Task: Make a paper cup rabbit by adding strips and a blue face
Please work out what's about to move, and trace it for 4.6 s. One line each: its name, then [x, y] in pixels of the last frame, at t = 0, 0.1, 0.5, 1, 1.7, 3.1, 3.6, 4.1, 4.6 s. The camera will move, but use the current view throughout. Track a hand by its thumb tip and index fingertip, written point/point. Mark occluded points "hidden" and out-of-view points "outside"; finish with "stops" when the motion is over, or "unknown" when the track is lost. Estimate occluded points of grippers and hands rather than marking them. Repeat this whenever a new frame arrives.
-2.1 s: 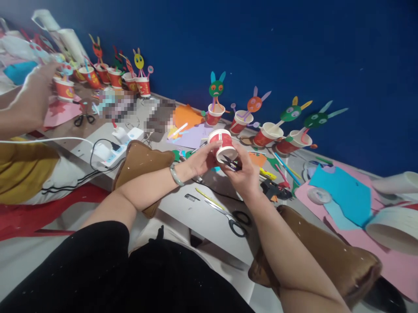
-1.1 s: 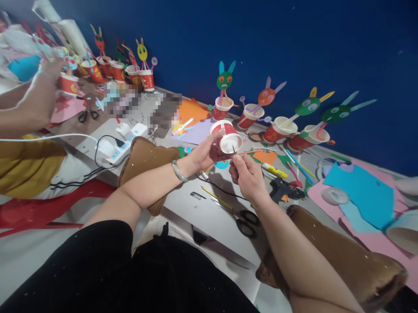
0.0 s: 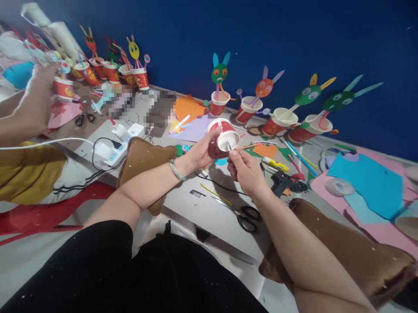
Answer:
red and white paper cup: [224, 136] [224, 137] [223, 139] [223, 140] [223, 138] [221, 129] stops

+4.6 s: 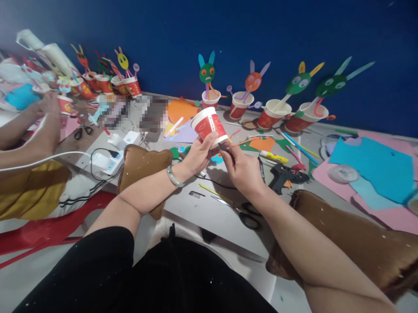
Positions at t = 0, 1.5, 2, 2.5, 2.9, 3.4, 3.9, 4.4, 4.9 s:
small purple thread snips: hidden hidden hidden [229, 162] [228, 162] [230, 162] [227, 149] [229, 162] [224, 152]
left hand: [220, 126]/[218, 133] [224, 128]/[221, 129] [214, 131]/[221, 136] [210, 125]/[222, 133] [209, 121]/[224, 129] [214, 125]/[225, 135] [224, 130]/[225, 135] [222, 131]/[227, 137] [226, 136]/[225, 137]

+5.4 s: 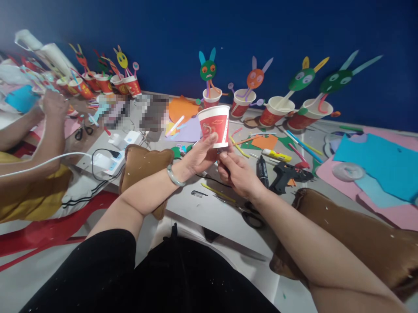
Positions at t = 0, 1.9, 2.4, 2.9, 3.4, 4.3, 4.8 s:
red and white paper cup: [215, 127] [211, 127] [213, 130] [213, 130] [214, 130] [210, 124] [207, 124]
small purple thread snips: [221, 161] [231, 160] [232, 149] [231, 150] [230, 156] [235, 163] [246, 156]
left hand: [225, 131]/[225, 135] [223, 134]/[222, 137] [226, 135]/[225, 139] [225, 135]/[225, 138] [225, 136]/[227, 139] [211, 123]/[227, 133] [199, 114]/[222, 131]
right hand: [219, 149]/[225, 166] [223, 146]/[228, 158] [225, 150]/[230, 156] [225, 150]/[230, 156] [226, 145]/[231, 158] [227, 150]/[226, 167] [246, 139]/[235, 159]

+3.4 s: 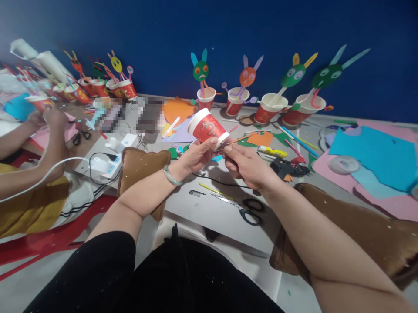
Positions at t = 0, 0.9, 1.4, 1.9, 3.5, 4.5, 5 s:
red and white paper cup: [208, 130] [203, 124] [201, 123] [224, 144] [213, 150] stops
small purple thread snips: [225, 154] [229, 160] [238, 154] [268, 129] hidden [226, 147] [227, 147]
left hand: [219, 135]/[222, 138] [204, 123]/[221, 132] [192, 114]/[216, 130] [217, 152]/[232, 157] [220, 137]/[212, 143] [216, 141]/[212, 146] [217, 141]/[217, 143]
right hand: [220, 143]/[226, 157] [221, 149]/[221, 165] [237, 136]/[229, 157] [246, 130]/[247, 126] unknown

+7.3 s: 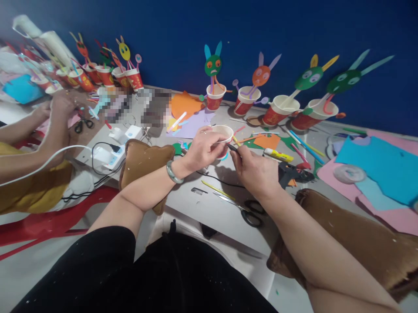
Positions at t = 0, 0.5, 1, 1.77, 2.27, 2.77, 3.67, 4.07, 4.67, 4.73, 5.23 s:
red and white paper cup: [221, 141] [222, 142] [226, 139] [220, 142] [219, 143] [216, 138] [229, 148] [228, 146] [232, 144] [233, 143] [230, 141]
small purple thread snips: [233, 149] [233, 150] [240, 145] [242, 148] [240, 146] [241, 145] [263, 140] [255, 145] [257, 146] stops
left hand: [226, 142]/[226, 144] [226, 145]/[227, 149] [232, 148]/[221, 118] [234, 146]/[225, 127] [234, 145]/[222, 129] [230, 140]/[222, 123] [231, 135]/[235, 146] [234, 140]/[231, 137] [232, 142]/[232, 130] [232, 147]/[232, 129] [228, 158]/[226, 125]
right hand: [230, 151]/[236, 158] [228, 149]/[233, 160] [233, 146]/[236, 153] [234, 148]/[239, 151] [236, 149]/[240, 154] [239, 139]/[246, 155] [245, 140]/[252, 143] [234, 146]/[246, 147] [237, 151]/[246, 139] [234, 152]/[248, 134] [232, 155]/[249, 137]

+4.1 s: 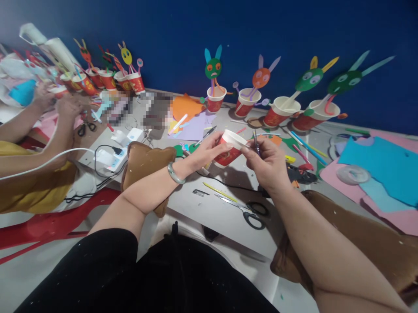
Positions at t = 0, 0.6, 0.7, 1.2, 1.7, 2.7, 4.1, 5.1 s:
red and white paper cup: [229, 148] [233, 145] [234, 145] [231, 142] [229, 143] [230, 145] [225, 158] [220, 149]
small purple thread snips: [257, 146] [259, 148] [259, 149] [260, 150] [259, 150] [267, 140] [272, 145] hidden
left hand: [235, 142]/[233, 138] [233, 144]/[233, 132] [234, 149]/[233, 130] [229, 160]/[227, 127] [231, 157]/[224, 127] [231, 157]/[227, 129] [225, 145]/[238, 136] [220, 131]/[238, 137]
right hand: [235, 147]/[247, 149] [239, 152]/[247, 140] [236, 154]/[249, 135] [234, 156]/[251, 139] [233, 156]/[250, 140] [254, 144]/[254, 139] [249, 146]/[259, 139] unknown

